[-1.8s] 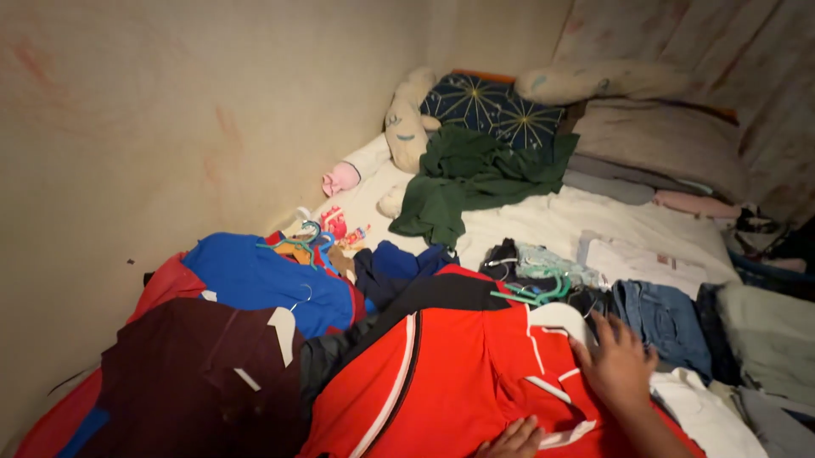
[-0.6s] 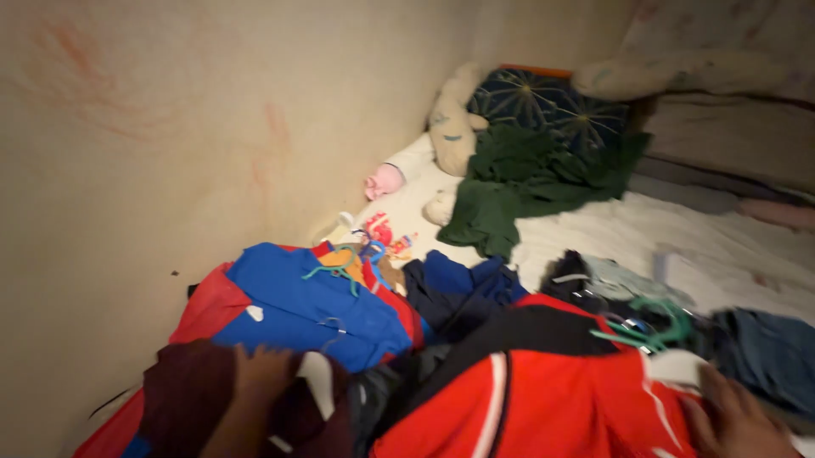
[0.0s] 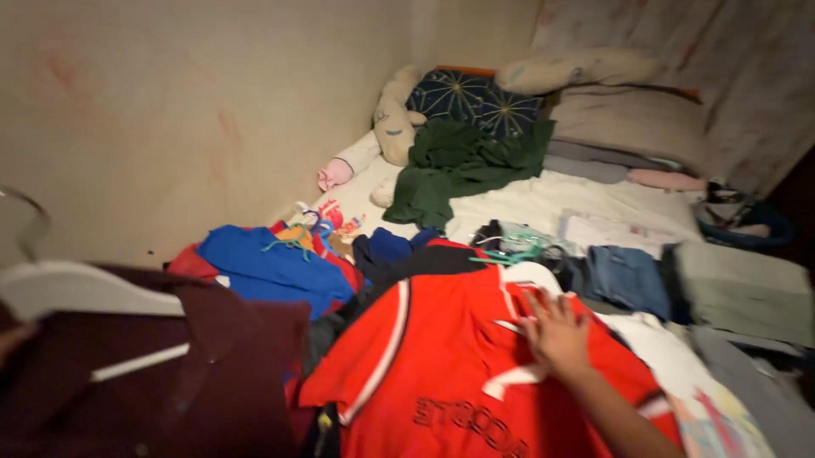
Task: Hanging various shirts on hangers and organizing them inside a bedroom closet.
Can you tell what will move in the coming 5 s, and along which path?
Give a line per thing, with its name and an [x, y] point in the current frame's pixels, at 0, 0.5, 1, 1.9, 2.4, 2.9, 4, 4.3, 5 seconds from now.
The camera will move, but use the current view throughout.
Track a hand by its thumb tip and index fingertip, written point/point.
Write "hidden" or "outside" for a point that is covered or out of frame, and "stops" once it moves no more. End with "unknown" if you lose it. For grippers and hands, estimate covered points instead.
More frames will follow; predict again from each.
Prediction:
maroon polo shirt: [242, 430] hidden outside outside outside outside outside outside outside
white hanger with metal hook: [291, 354] [396, 454] [697, 375] [678, 366] [733, 350] [630, 420] [603, 418] [647, 433] outside
right hand: [525, 323]/[529, 293] [610, 370]/[599, 310] [697, 374]/[668, 353] [718, 423]/[709, 382] [807, 408]/[766, 348] [635, 377]/[634, 369] [544, 396]/[565, 357] [573, 391]/[592, 367] [724, 366]/[719, 373]

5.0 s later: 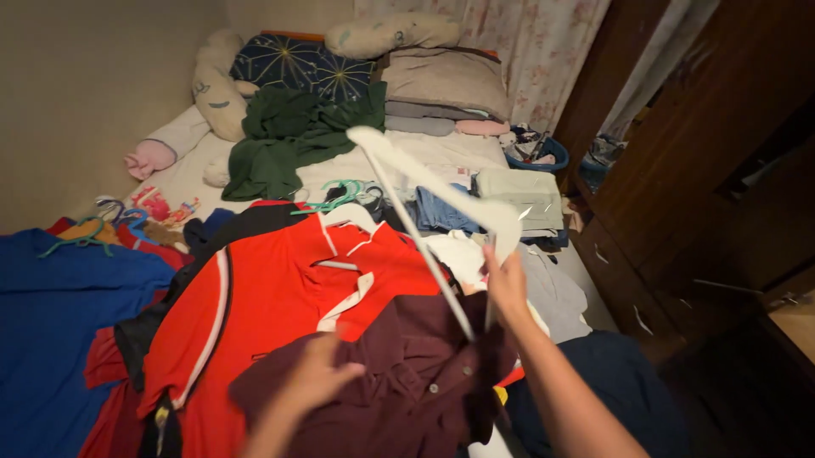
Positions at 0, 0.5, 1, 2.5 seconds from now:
maroon polo shirt: [382, 388] [387, 389] [389, 410] [293, 352]
white hanger with metal hook: [465, 248] [606, 357] [577, 369] [577, 369]
left hand: [348, 368]/[326, 327] [333, 378]/[330, 359] [289, 427]/[300, 410] outside
right hand: [493, 247]/[494, 255] [609, 342]/[610, 357] [487, 414]/[504, 376] [527, 188]/[525, 161]

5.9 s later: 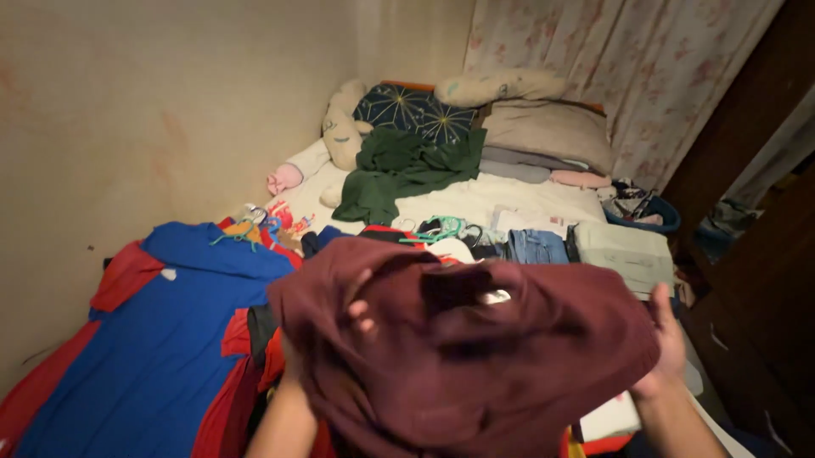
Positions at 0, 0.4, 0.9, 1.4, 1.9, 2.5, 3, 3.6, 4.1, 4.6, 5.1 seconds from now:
maroon polo shirt: [458, 350] [433, 393] [444, 393] [468, 439] [607, 413] [511, 339] [441, 362] [431, 373] [402, 368] [406, 383] [410, 382]
left hand: [702, 341]/[710, 333] [551, 239]/[578, 243] [324, 400]/[352, 379] [473, 415]/[486, 369] [511, 258]/[529, 259] [370, 113]/[366, 113] [384, 335]/[359, 300] [331, 335]/[329, 337] [281, 314]/[278, 312] [323, 348]/[302, 321] [270, 323]/[269, 321]
right hand: [661, 287]/[594, 284] [618, 345]/[628, 339] [543, 351]/[548, 338] outside [769, 416]/[783, 367] [642, 187]/[632, 153] [555, 352]/[556, 356] [534, 374]/[559, 357] [505, 355]/[486, 352] [498, 361]/[496, 360] [608, 328]/[614, 322]

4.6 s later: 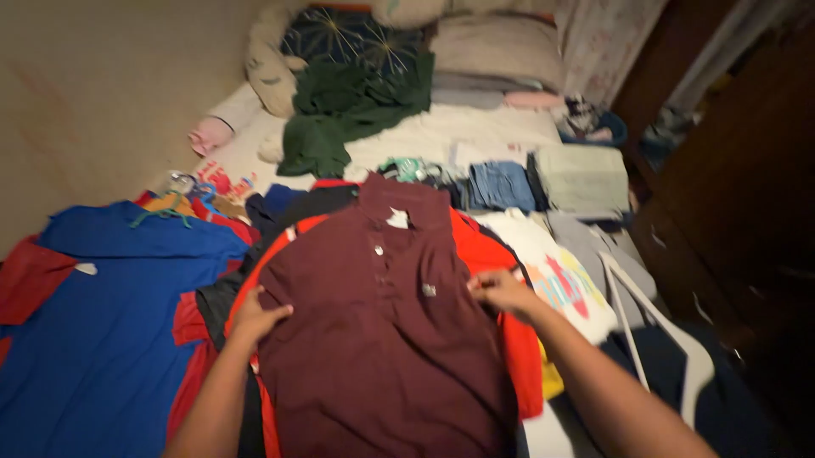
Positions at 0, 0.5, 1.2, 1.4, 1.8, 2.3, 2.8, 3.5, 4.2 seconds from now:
maroon polo shirt: [382, 331] [386, 330] [410, 334] [411, 331] [410, 318] [407, 311] [398, 307] [404, 322] [416, 323]
left hand: [290, 311]/[261, 287] [224, 297]/[223, 295] [359, 272]/[361, 267] [394, 246]/[400, 244] [440, 213]/[438, 220] [425, 209]/[413, 204] [422, 223]/[409, 188] [432, 261]/[419, 219] [410, 330]/[413, 314]
right hand: [471, 296]/[468, 295] [573, 247]/[578, 241] [505, 240]/[515, 229] [492, 244]/[496, 235] [517, 272]/[518, 268] [546, 263]/[546, 271] [573, 299]/[569, 303] [549, 348]/[550, 345] [451, 263]/[449, 260]

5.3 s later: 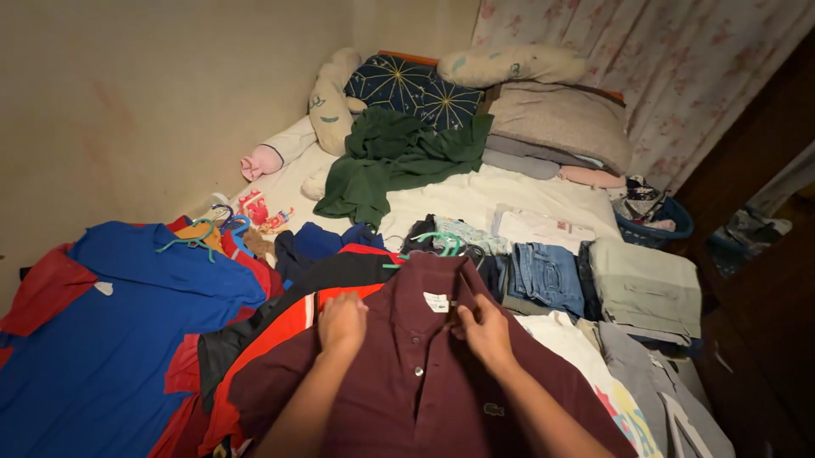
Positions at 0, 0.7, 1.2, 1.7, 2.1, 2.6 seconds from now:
maroon polo shirt: [427, 394] [425, 407] [412, 403] [403, 396] [406, 386] [410, 378]
left hand: [364, 307]/[357, 304] [278, 339]/[269, 327] [266, 373]/[262, 370] [233, 345]/[221, 334] [404, 357]/[407, 350] [401, 364]/[400, 358]
right hand: [463, 306]/[472, 304] [466, 303]/[462, 278] [399, 287]/[411, 277] [423, 264]/[418, 253] [453, 316]/[427, 301] [461, 319]/[445, 301]

